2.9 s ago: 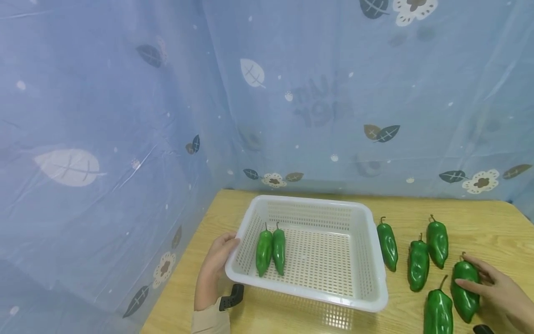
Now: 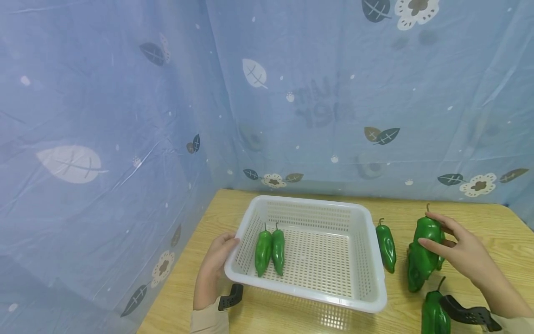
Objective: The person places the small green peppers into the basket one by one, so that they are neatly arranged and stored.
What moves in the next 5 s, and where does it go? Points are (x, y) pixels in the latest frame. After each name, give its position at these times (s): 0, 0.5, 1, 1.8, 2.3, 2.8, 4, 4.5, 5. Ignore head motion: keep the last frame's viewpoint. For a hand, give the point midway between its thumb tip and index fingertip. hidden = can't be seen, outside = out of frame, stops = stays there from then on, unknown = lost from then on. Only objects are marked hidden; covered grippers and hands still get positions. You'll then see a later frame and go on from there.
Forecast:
green pepper: (427, 246) (406, 240) (383, 236) (362, 227) (345, 225) (328, 227) (298, 242) (293, 250) (292, 251)
right hand: (426, 224) (406, 219) (383, 215) (359, 209) (343, 208) (324, 211) (292, 228) (288, 239) (286, 240)

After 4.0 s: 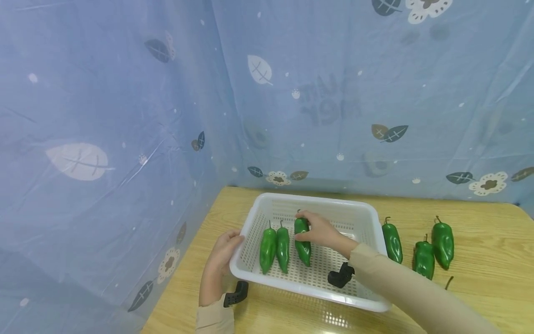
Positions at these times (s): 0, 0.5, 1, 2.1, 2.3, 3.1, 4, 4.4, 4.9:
green pepper: (303, 241) (298, 249) stops
right hand: (297, 227) (292, 237) (291, 238) (289, 240) (289, 239) (296, 215) (325, 202) (359, 195) (416, 214)

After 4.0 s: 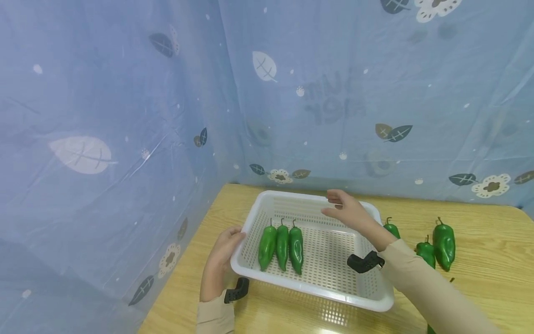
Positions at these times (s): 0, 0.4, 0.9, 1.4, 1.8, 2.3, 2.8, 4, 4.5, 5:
green pepper: (453, 311) (453, 311) (453, 311) (453, 311) (453, 311) (455, 316) hidden (449, 314) (455, 308) (448, 295)
right hand: (327, 201) (362, 195) (419, 214) (455, 258) (451, 293) (440, 298) unknown

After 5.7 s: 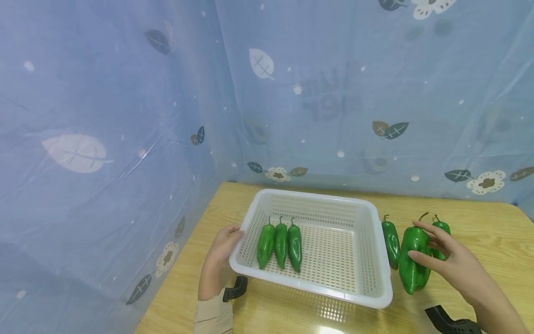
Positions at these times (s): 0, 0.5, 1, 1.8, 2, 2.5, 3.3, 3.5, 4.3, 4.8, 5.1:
green pepper: (413, 259) (391, 243) (377, 234) (357, 218) (350, 215) (333, 216) (315, 226) (313, 231) (311, 242) (309, 246) (308, 247)
right hand: (415, 236) (394, 220) (379, 212) (358, 198) (351, 196) (331, 200) (311, 213) (309, 216) (306, 230) (304, 235) (304, 235)

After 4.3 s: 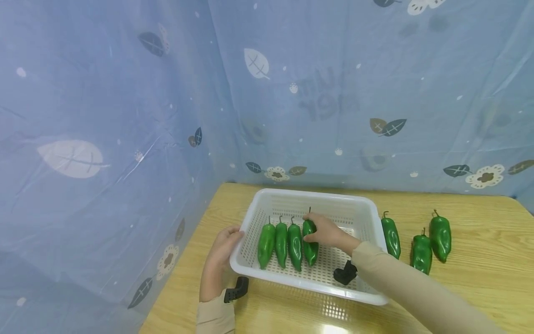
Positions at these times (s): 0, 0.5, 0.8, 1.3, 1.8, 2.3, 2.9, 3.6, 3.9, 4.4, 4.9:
right hand: (305, 229) (304, 234) (304, 234) (301, 232) (302, 231) (306, 221) (311, 210) (337, 197) (359, 192) (400, 201) (441, 209)

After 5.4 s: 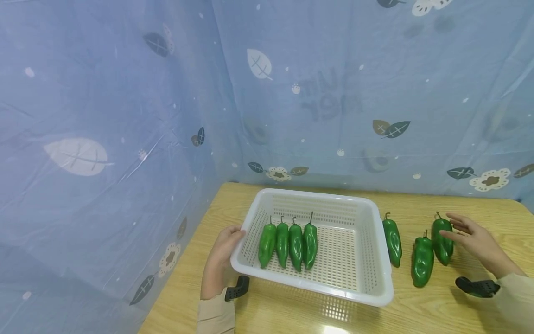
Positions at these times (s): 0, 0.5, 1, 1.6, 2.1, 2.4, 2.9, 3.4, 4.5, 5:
green pepper: (442, 240) (443, 242) (442, 240) (444, 242) (450, 240) (445, 234) (427, 226) (411, 222) (366, 221) (337, 232)
right hand: (448, 220) (444, 223) (438, 224) (439, 224) (445, 219) (441, 213) (426, 206) (411, 201) (364, 200) (334, 212)

